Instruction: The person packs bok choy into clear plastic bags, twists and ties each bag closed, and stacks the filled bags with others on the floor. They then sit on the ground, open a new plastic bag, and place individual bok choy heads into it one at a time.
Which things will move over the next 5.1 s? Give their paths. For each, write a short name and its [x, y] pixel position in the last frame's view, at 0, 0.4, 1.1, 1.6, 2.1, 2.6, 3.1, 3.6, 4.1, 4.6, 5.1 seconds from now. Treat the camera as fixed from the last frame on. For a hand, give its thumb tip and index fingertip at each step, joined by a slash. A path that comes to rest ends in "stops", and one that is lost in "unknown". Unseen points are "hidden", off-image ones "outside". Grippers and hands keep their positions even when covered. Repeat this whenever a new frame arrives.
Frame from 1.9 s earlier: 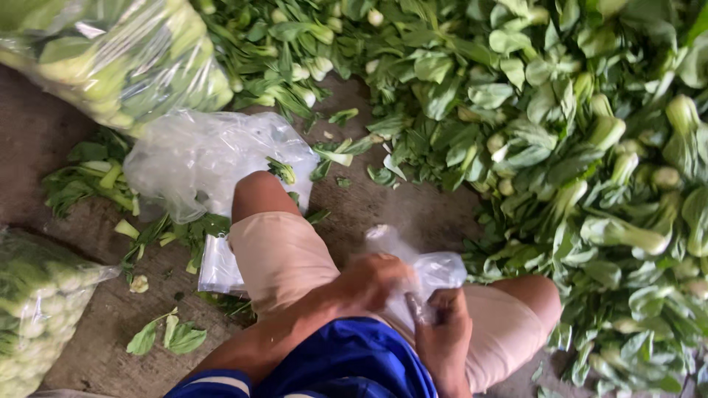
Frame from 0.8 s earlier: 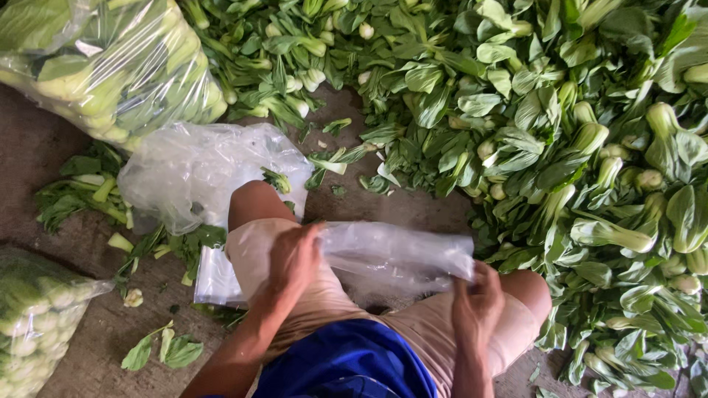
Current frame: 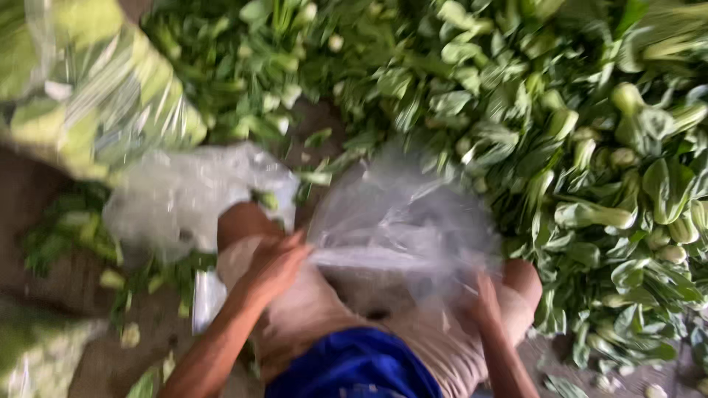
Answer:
clear plastic bag: [400, 227] [373, 267] [384, 238] [382, 245] [394, 267] [391, 242] [400, 247] [389, 251] [405, 227] [395, 238] [394, 256]
left hand: [307, 246]/[320, 231] [315, 273]/[317, 259] [320, 243]/[320, 232] [289, 237]/[292, 213] [304, 263]/[304, 229] [325, 258]/[329, 247] [314, 238]/[309, 235] [320, 241]/[324, 221] [353, 225]/[354, 213] [366, 244]/[360, 238] [353, 282]/[372, 247]
right hand: [480, 280]/[490, 263] [433, 284]/[432, 271] [449, 260]/[445, 255] [471, 274]/[475, 265] [481, 280]/[484, 265] [451, 261]/[446, 255] [480, 256]/[493, 250] [472, 278]/[485, 265] [507, 262]/[514, 240] [390, 271]/[397, 247] [415, 271]/[401, 248]

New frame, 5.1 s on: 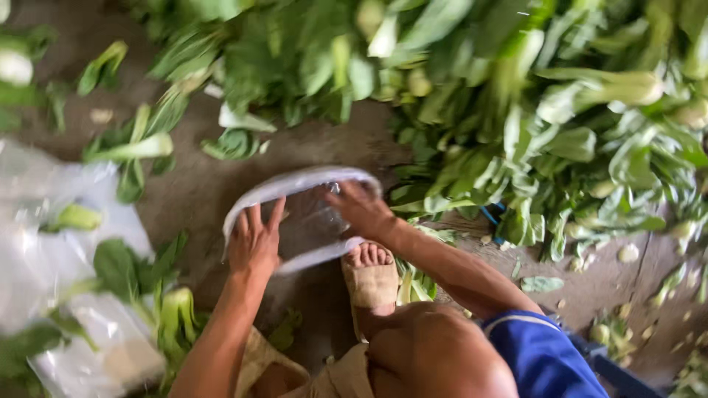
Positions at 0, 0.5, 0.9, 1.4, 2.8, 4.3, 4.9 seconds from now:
clear plastic bag: [304, 218] [305, 219] [305, 219] [305, 219] [290, 195] [293, 227] [306, 224]
bunch of bok choy: hidden [548, 81] [368, 178] [416, 216] [257, 210] [272, 234] [271, 224]
left hand: [272, 249]/[280, 197] [408, 182]/[393, 140] [388, 180]/[365, 157] [398, 215]/[384, 189] [242, 232]/[232, 222] [286, 270]/[277, 230] [408, 254]/[409, 209]
right hand: [348, 209]/[320, 188] [516, 94]/[591, 60] outside [584, 118]/[591, 114] [314, 220]/[271, 167] [339, 202]/[330, 168] [425, 231]/[444, 212]

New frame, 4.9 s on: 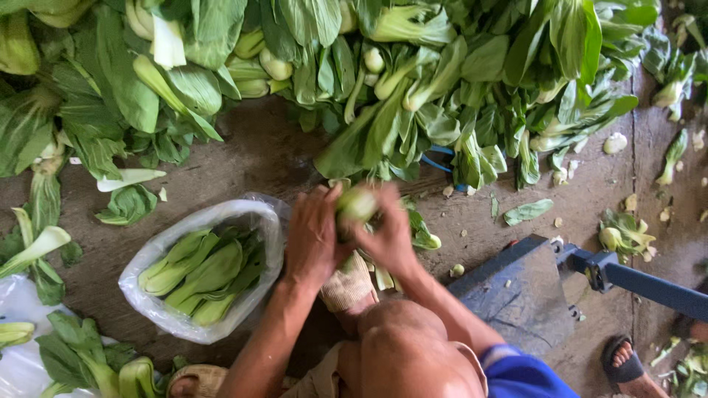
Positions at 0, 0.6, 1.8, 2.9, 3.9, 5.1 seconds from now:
clear plastic bag: [205, 268] [205, 268] [205, 268] [205, 268] [237, 242] [246, 198]
bunch of three bok choy heads: [355, 207] [263, 223] [255, 237] [294, 183] [228, 234] [268, 186]
left hand: [354, 236]/[333, 190] [288, 216]/[261, 187] [221, 242]/[245, 205] [293, 203]/[270, 175] [245, 252]/[232, 222] [260, 163]/[270, 154]
right hand: [361, 206]/[371, 179] [432, 155]/[438, 148] unknown

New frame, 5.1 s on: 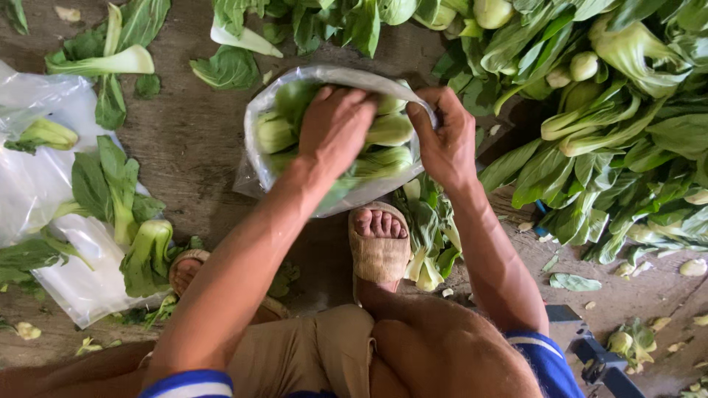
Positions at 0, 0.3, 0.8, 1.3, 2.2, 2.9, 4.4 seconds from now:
clear plastic bag: [332, 138] [349, 142] [350, 156] [364, 162] [379, 143] [314, 167] [314, 167]
bunch of three bok choy heads: [360, 138] [377, 138] [370, 143] [381, 154] [398, 137] [362, 174] [362, 174]
left hand: [366, 110]/[381, 106] [399, 119]/[409, 106] [392, 185]/[400, 167] [424, 192]/[409, 142] [431, 175]/[436, 132] [234, 184]/[205, 165] [425, 230]/[439, 180]
right hand: [411, 110]/[416, 106] [424, 99]/[432, 107] [443, 142]/[447, 137] [437, 168]/[450, 171] [439, 112]/[452, 109] [507, 168]/[516, 138] [529, 208]/[571, 178]

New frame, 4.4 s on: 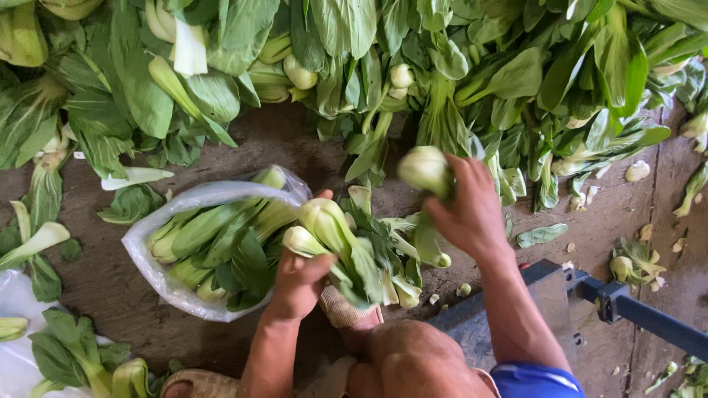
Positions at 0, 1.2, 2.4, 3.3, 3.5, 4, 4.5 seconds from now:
large bunch of bok choy: [332, 243] [286, 231] [305, 241] [300, 249] [350, 233] [320, 236] [324, 225]
left hand: [332, 253]/[332, 204] [330, 245]/[283, 185] [337, 266]/[310, 218] [321, 251]/[297, 208] [347, 252]/[330, 208] [350, 257]/[340, 218] [343, 248]/[332, 209]
right hand: [437, 187]/[449, 149] [407, 82]/[420, 48] [426, 98]/[456, 70] [436, 172]/[429, 140] [379, 224]/[380, 179] [401, 200]/[385, 156] [371, 186]/[383, 130]

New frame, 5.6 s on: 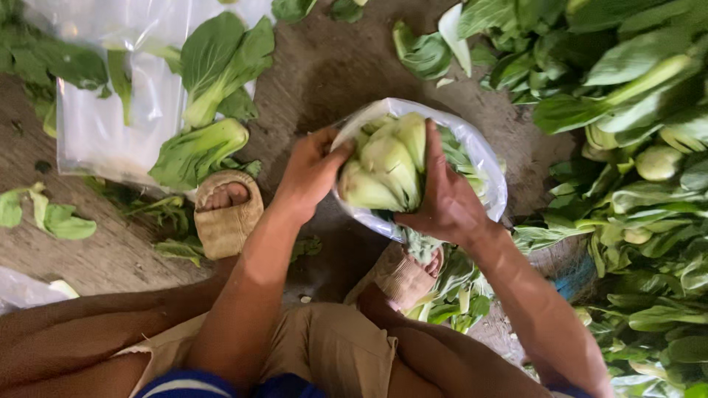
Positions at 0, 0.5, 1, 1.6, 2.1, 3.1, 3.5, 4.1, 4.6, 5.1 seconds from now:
clear plastic bag: [420, 171] [402, 150] [406, 153] [396, 162] [397, 163] [398, 161] [393, 163] [399, 169] [397, 181] [406, 185]
large bunch of bok choy: [393, 168] [399, 189] [402, 185] [408, 165] [402, 160] [405, 197] stops
single bok choy head: [201, 153] [201, 153] [201, 153] [201, 153] [201, 153] [538, 218] [369, 175] [362, 143] [363, 137] [363, 137]
left hand: [350, 142]/[358, 141] [391, 93]/[389, 90] [372, 104]/[371, 94] [318, 193]/[310, 192] [320, 193]/[316, 192] [348, 170]/[311, 117] [313, 159]/[317, 139] [347, 164]/[329, 124] [369, 192]/[340, 122] [380, 221]/[396, 154]
right hand: [391, 219]/[431, 116] [392, 160]/[373, 128] [349, 160]/[344, 116] [362, 207]/[332, 188] [372, 218]/[331, 196] [478, 250]/[503, 198] [364, 211]/[321, 189] [373, 163]/[360, 130] [499, 152]/[499, 134] [452, 211]/[465, 199]

